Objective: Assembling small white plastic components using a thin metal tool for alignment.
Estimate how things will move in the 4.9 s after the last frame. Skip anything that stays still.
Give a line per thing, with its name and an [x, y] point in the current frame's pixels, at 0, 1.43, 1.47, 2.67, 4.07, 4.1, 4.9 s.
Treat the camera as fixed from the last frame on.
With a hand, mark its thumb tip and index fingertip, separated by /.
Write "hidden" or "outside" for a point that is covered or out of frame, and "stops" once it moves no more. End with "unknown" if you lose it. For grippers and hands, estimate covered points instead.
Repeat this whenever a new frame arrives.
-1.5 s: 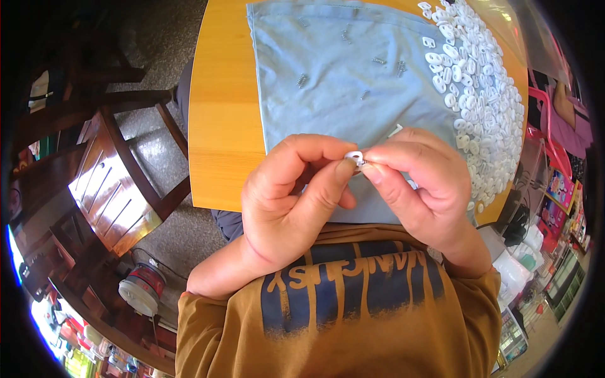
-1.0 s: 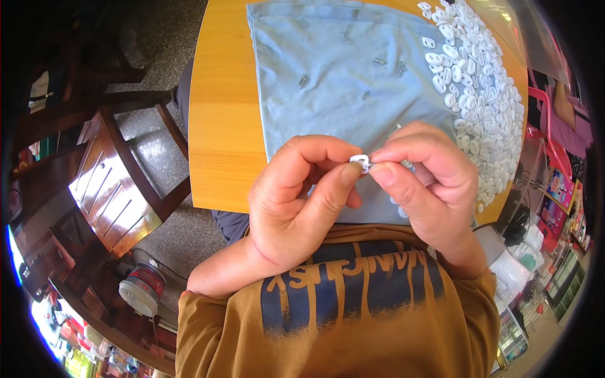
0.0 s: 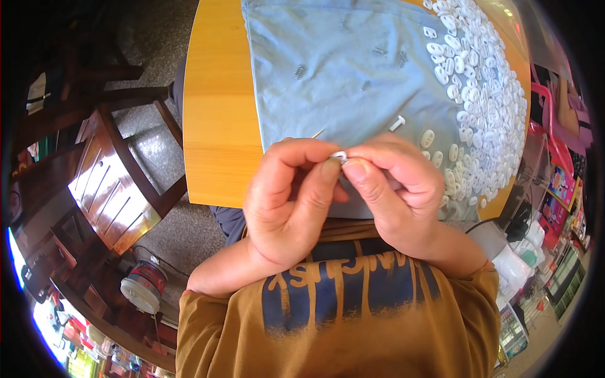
white plastic cord-lock insert: [338, 158] [333, 164] [337, 164] [364, 158] [370, 159] [371, 159] [375, 164]
small metal spring: hidden [346, 167] [350, 168] [378, 158] hidden hidden hidden
white oval cord-lock shell: [427, 139] [433, 140] [436, 140] [399, 150] [388, 150] stops
left hand: [331, 171]/[328, 152] [319, 171]/[314, 148] [324, 171]/[318, 142] [352, 166]/[357, 136] [354, 174]/[364, 135] [354, 176]/[365, 135] [358, 182]/[361, 117]
right hand: [352, 166]/[348, 158] [429, 150]/[437, 131] [430, 152]/[436, 131] [405, 168]/[396, 128] [393, 173]/[385, 130] [393, 174]/[385, 129] [378, 179]/[383, 116]

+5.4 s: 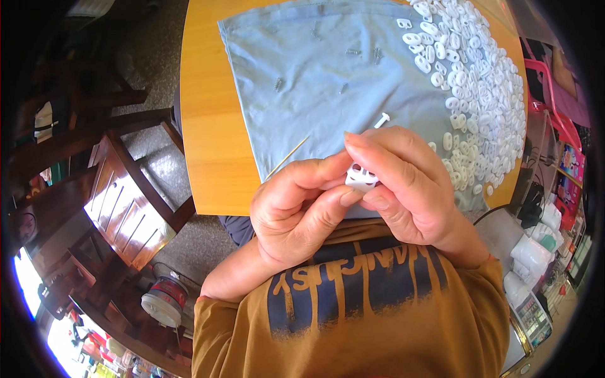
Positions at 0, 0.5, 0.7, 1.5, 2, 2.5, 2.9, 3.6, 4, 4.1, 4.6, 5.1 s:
white plastic cord-lock insert: hidden hidden hidden hidden hidden hidden hidden hidden hidden hidden [358, 199] [328, 177]
left hand: [344, 204]/[341, 161] [339, 206]/[330, 173] [340, 198]/[335, 157] outside [435, 125]/[415, 75] [397, 150]/[398, 116] [416, 172]/[450, 152] [451, 158]/[449, 153] [451, 167]/[455, 156] [430, 177]/[437, 162] [335, 204]/[349, 188] [320, 185]/[321, 166]
right hand: [361, 187]/[352, 136] [366, 199]/[343, 156] [361, 186]/[360, 129] [548, 278]/[510, 266] [509, 307]/[451, 303] [502, 335]/[440, 350] [513, 342]/[472, 370] [528, 333]/outside [560, 306]/outside [527, 316]/[469, 315] [363, 87]/[358, 77] [360, 88]/[361, 78]

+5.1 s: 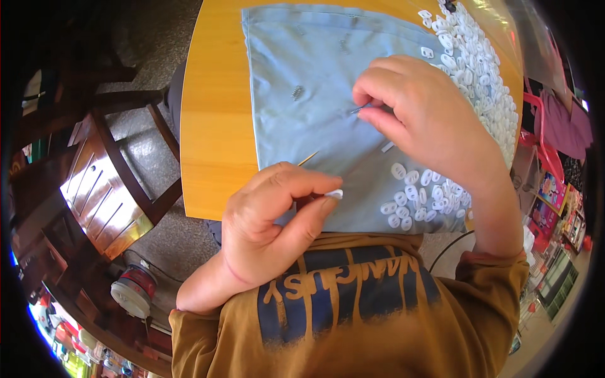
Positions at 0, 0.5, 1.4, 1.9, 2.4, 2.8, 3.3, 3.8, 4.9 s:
white plastic cord-lock insert: [335, 195] [307, 167] [305, 164] [301, 162] [318, 165] [318, 164] [317, 162] [296, 160] [348, 187]
small metal spring: [354, 111] [354, 112] [353, 105] [349, 143] [330, 166] [327, 165] [324, 164] [300, 160] [358, 188]
white oval cord-lock shell: [398, 171] [398, 171] [398, 171] [398, 171] [398, 171] [398, 171] [398, 171] [398, 171] [382, 178]
left hand: [325, 201]/[330, 184] [305, 178]/[304, 157] [303, 174]/[302, 156] [296, 171]/[297, 146] [311, 177]/[313, 150] [311, 176]/[314, 150] [310, 174]/[313, 154] [288, 166]/[286, 142] [338, 193]/[341, 169]
right hand: [375, 109]/[380, 100] [374, 103]/[383, 104] [374, 103]/[383, 100] [368, 145]/[372, 140] [350, 167]/[341, 139] [348, 168]/[339, 142] [344, 166]/[336, 147] [431, 154]/[436, 143] [384, 189]/[389, 178]

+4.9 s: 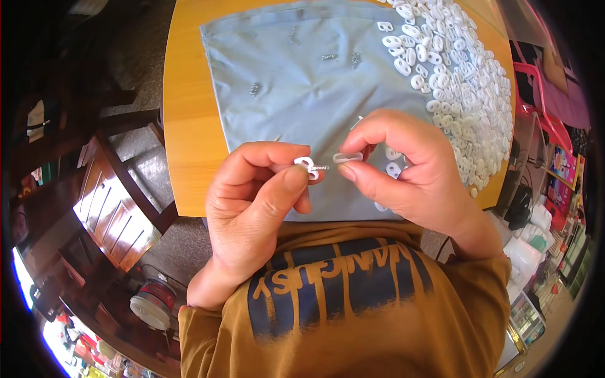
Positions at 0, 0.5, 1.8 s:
white plastic cord-lock insert: [305, 167] [297, 154] [306, 158]
small metal spring: [320, 168] [309, 153] hidden
white oval cord-lock shell: [348, 157] [324, 147] [315, 152]
left hand: [295, 174]/[297, 152] [286, 162]/[289, 140] [303, 171]/[301, 147]
right hand: [353, 168]/[353, 154] [336, 154]/[312, 132] [332, 159]/[319, 144]

